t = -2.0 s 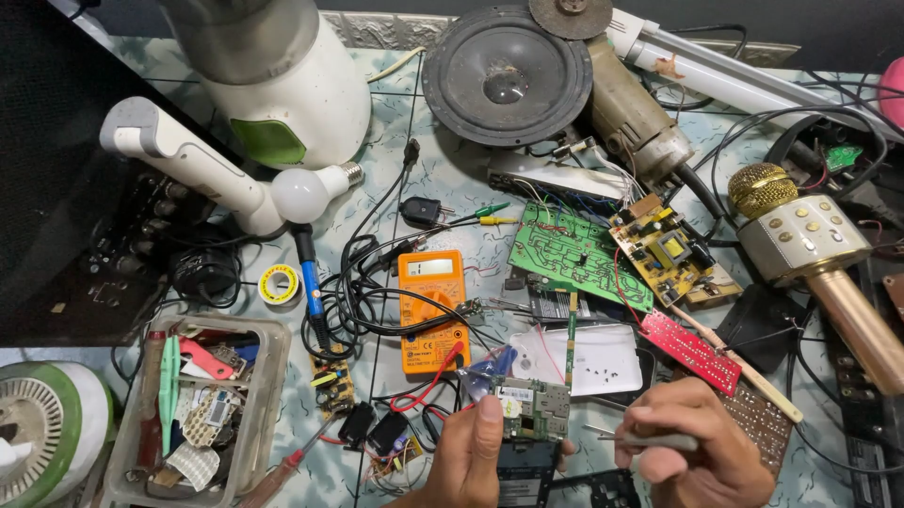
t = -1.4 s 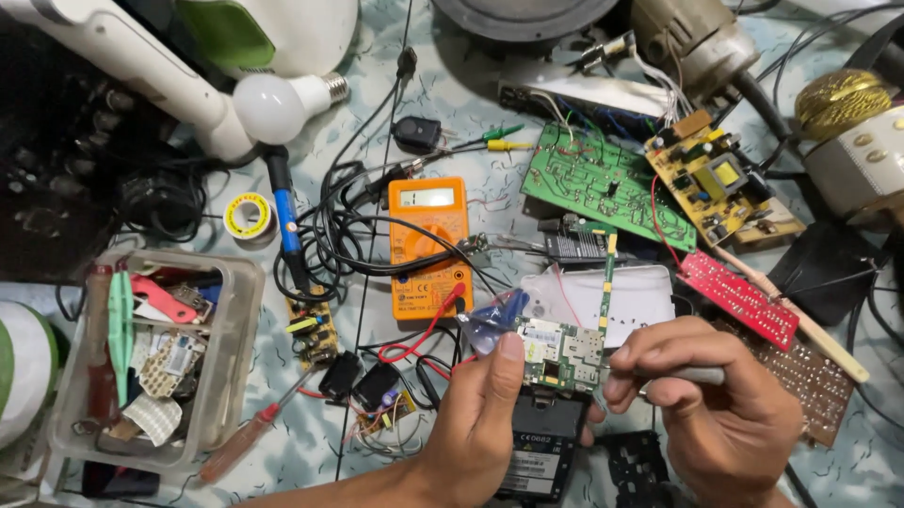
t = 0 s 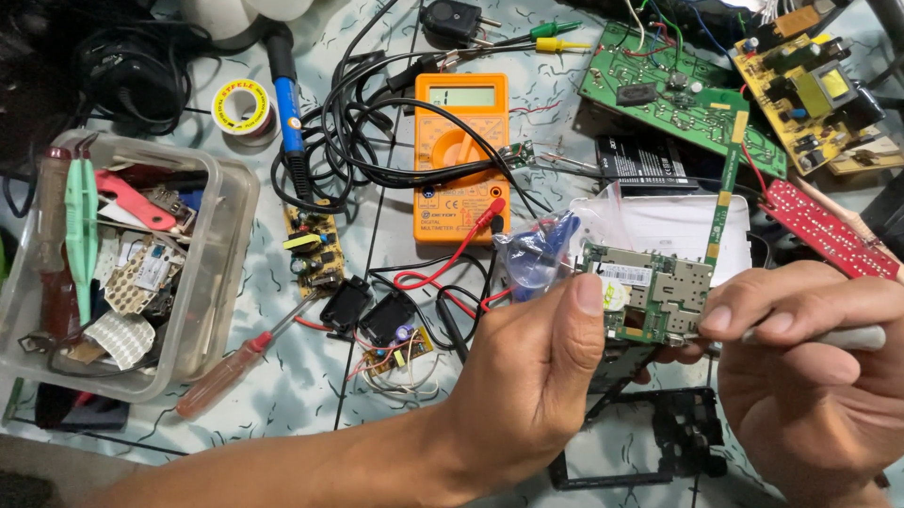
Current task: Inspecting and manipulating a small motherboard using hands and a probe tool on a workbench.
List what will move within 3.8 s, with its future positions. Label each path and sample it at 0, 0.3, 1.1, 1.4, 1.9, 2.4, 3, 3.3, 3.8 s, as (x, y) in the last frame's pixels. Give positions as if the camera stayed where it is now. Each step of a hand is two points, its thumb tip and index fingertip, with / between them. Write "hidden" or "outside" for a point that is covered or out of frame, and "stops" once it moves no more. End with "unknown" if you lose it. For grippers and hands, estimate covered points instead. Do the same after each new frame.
small green phone motherboard: (647, 295) (654, 313) (656, 319) (659, 319) (687, 335) (708, 348) (710, 353) (703, 350) (677, 322)
gray-handled metal probe tool: (833, 337) (830, 346) (797, 358) (807, 345) (811, 348) (817, 381) (818, 389) (813, 391) (790, 369)
left hand: (590, 300)/(624, 342) (595, 324)/(591, 364) (594, 345)/(626, 345) (587, 363)/(623, 344) (577, 390)/(639, 335) (594, 377)/(655, 306) (592, 382)/(659, 311) (599, 367)/(653, 316) (595, 317)/(613, 352)
right hand: (840, 366)/(785, 329) (829, 346)/(799, 343) (845, 356)/(802, 331) (792, 349)/(751, 331) (765, 367)/(746, 315) (771, 398)/(770, 327) (751, 411)/(774, 338) (743, 416)/(746, 332) (729, 391)/(714, 325)

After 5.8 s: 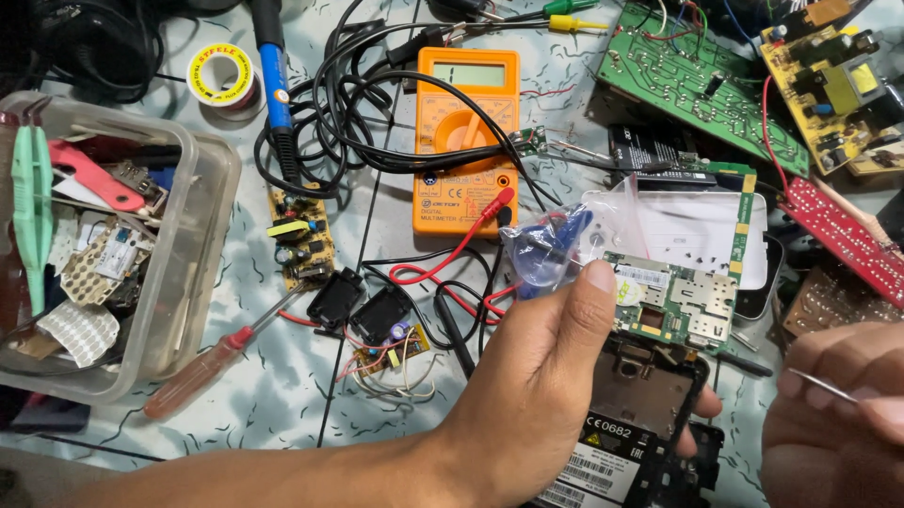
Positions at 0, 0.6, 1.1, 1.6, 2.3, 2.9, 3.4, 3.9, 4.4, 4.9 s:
small green phone motherboard: (671, 301) (665, 290) (664, 288) (657, 283) (639, 270) (637, 268) (628, 257) (620, 254) (622, 253) (630, 254)
opened black phone body with barcode label: (626, 423) (625, 421) (625, 420) (624, 416) (616, 406) (614, 405) (606, 394) stops
gray-handled metal probe tool: (855, 401) (814, 371) (798, 371) (786, 362) (761, 335) (752, 325) (754, 325) (729, 313) (732, 309) (739, 313)
left hand: (611, 269)/(685, 371) (605, 268)/(691, 333) (602, 261)/(692, 340) (597, 259)/(692, 333) (583, 256)/(684, 316) (580, 256)/(681, 316) (571, 250)/(672, 299) (565, 244)/(669, 297) (564, 234)/(677, 288) (574, 242)/(670, 295)
right hand: (788, 426)/(864, 411) (821, 363)/(832, 418) (766, 344)/(813, 410) (783, 326)/(803, 352) (759, 329)/(765, 328) (699, 327)/(753, 308) (749, 312)/(734, 299) (737, 313)/(717, 280) (741, 300)/(717, 279) (744, 300)/(713, 283)

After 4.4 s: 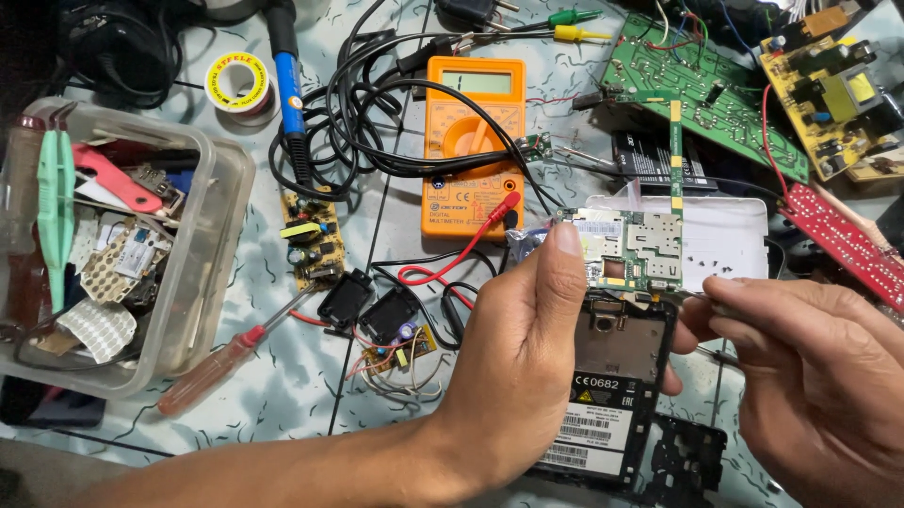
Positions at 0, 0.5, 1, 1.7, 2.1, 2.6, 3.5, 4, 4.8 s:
small green phone motherboard: (624, 251) (631, 252) (629, 252) (623, 249) (622, 251) (622, 252) (616, 255) (622, 261) (695, 298)
opened black phone body with barcode label: (607, 385) (608, 387) (605, 388) (602, 385) (603, 392) (603, 397) (601, 392) (605, 397) (639, 418)
gray-handled metal probe tool: (732, 308) (738, 311) (731, 315) (710, 306) (701, 308) (696, 309) (694, 308) (697, 313) (797, 275)
left hand: (568, 233)/(678, 287) (578, 240)/(671, 293) (583, 238)/(651, 309) (570, 240)/(615, 297) (576, 239)/(619, 303) (573, 237)/(620, 304) (577, 240)/(663, 300) (586, 251)/(625, 296) (657, 296)/(697, 321)
right hand: (740, 299)/(717, 278) (742, 298)/(713, 282) (738, 329)/(709, 288) (725, 314)/(699, 290) (716, 311)/(685, 292) (700, 302)/(690, 286) (775, 319)/(700, 293) (755, 315)/(692, 292) (826, 295)/(734, 240)

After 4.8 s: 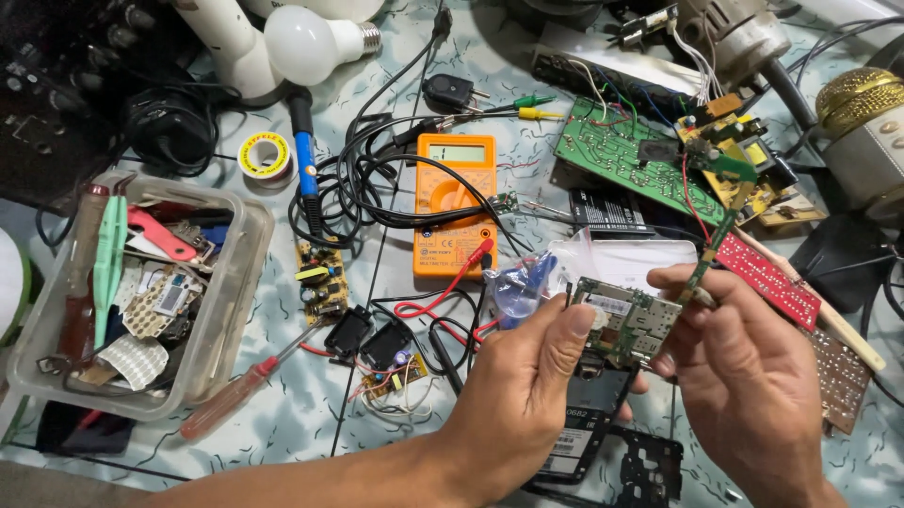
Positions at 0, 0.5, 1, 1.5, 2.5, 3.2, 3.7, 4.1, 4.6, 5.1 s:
small green phone motherboard: (626, 320) (600, 351) (595, 343) (597, 349) (580, 339) (564, 296) (555, 289) (550, 291) (598, 306) (653, 340)
opened black phone body with barcode label: (583, 416) (569, 426) (580, 407) (582, 394) (573, 385) (560, 346) (557, 340) (555, 341) (573, 389) (587, 435)
gray-handled metal probe tool: (703, 301) (669, 337) (686, 349) (686, 349) (666, 342) (653, 340) (666, 376) (717, 365) (785, 349) (860, 333)
left hand: (587, 317)/(627, 338) (526, 278)/(614, 342) (597, 329)/(595, 308) (599, 339)/(598, 309) (599, 332)/(591, 307) (578, 292)/(574, 260) (564, 280)/(562, 254) (526, 261)/(553, 246) (566, 292)/(600, 257) (645, 353)/(645, 364)
right hand: (720, 314)/(660, 275) (658, 358)/(666, 338) (657, 345)/(636, 355) (664, 343)/(640, 350) (637, 382)/(633, 359) (639, 397)/(609, 355) (575, 423)/(584, 386) (576, 439)/(587, 407) (809, 422)/(814, 378) (849, 301)/(800, 280)

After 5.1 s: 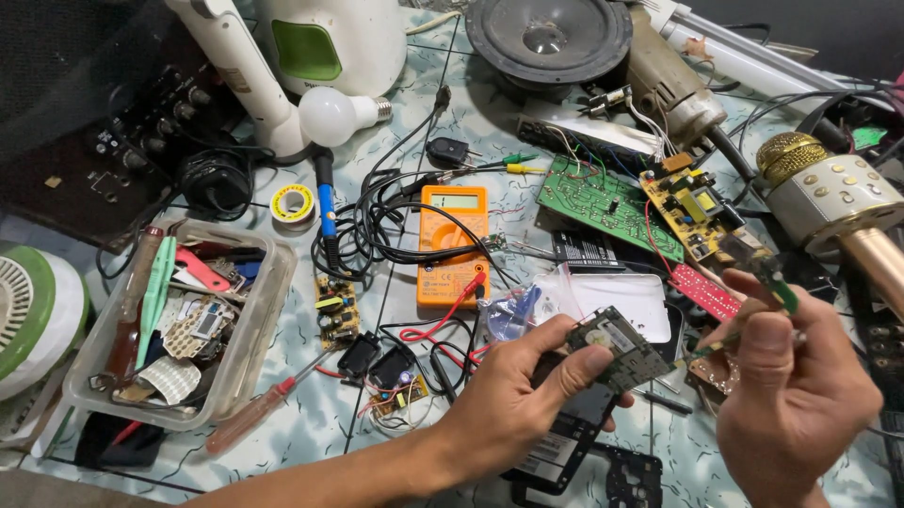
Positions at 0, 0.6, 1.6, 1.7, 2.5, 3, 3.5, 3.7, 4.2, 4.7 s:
small green phone motherboard: (619, 350) (593, 323) (610, 374) (612, 376) (601, 347) (591, 324) (577, 307) (582, 311) stops
opened black phone body with barcode label: (564, 428) (557, 403) (569, 410) (570, 410) (568, 387) (566, 375) stops
gray-handled metal probe tool: (784, 340) hidden (665, 416) (661, 416) (658, 381) (628, 356) (639, 352) (626, 344) (633, 347) (633, 344)
left hand: (605, 354)/(611, 369) (581, 331)/(592, 341) (581, 380)/(601, 367) (582, 379)/(606, 367) (579, 370)/(588, 350) (578, 346)/(568, 343) (562, 324)/(543, 341) (571, 329)/(551, 342) (576, 337)/(558, 344) (574, 337)/(554, 340)
right hand: (768, 313)/(739, 300) (717, 344)/(728, 346) (663, 426)/(672, 419) (658, 425)/(667, 414) (643, 366)/(647, 362) (626, 355)/(631, 355) (651, 362)/(646, 331) (644, 340)/(628, 337) (655, 349)/(642, 339) (672, 350)/(645, 339)

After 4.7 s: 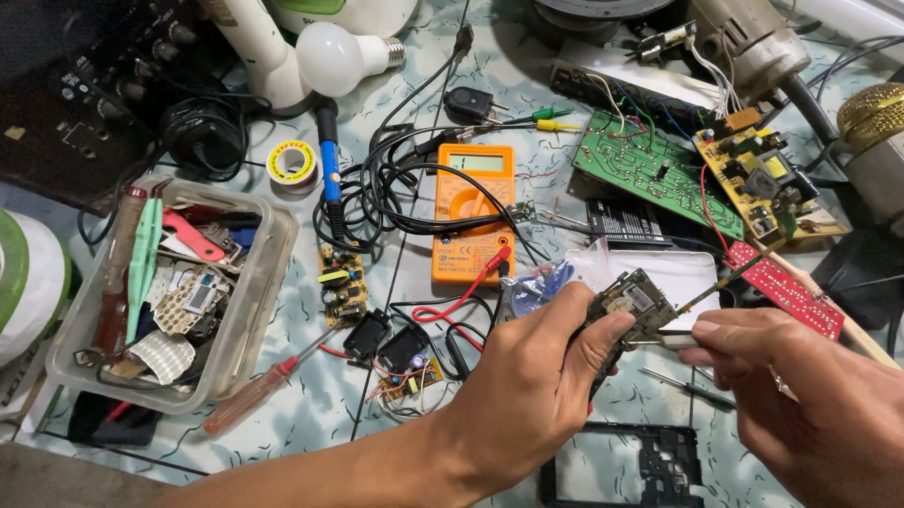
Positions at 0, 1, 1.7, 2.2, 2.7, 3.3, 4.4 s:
small green phone motherboard: (631, 308) (629, 308) (630, 320) (630, 315) (640, 322) (639, 320) (604, 298)
opened black phone body with barcode label: (602, 374) (594, 396) (594, 403) (593, 410) (603, 413) (605, 406) (582, 394)
gray-handled metal probe tool: (684, 339) (676, 350) (673, 356) (676, 358) (697, 389) (684, 399) (665, 396)
left hand: (618, 332)/(592, 333) (615, 322)/(598, 343) (612, 329)/(585, 356) (619, 323)/(602, 348) (619, 330)/(625, 346) (621, 333)/(617, 346) (593, 312)/(579, 322)
right hand: (731, 348)/(700, 334) (709, 368)/(688, 343) (717, 382)/(684, 352) (696, 378)/(691, 359) (682, 396)/(702, 370) (663, 398)/(678, 375) (637, 394)/(644, 364)

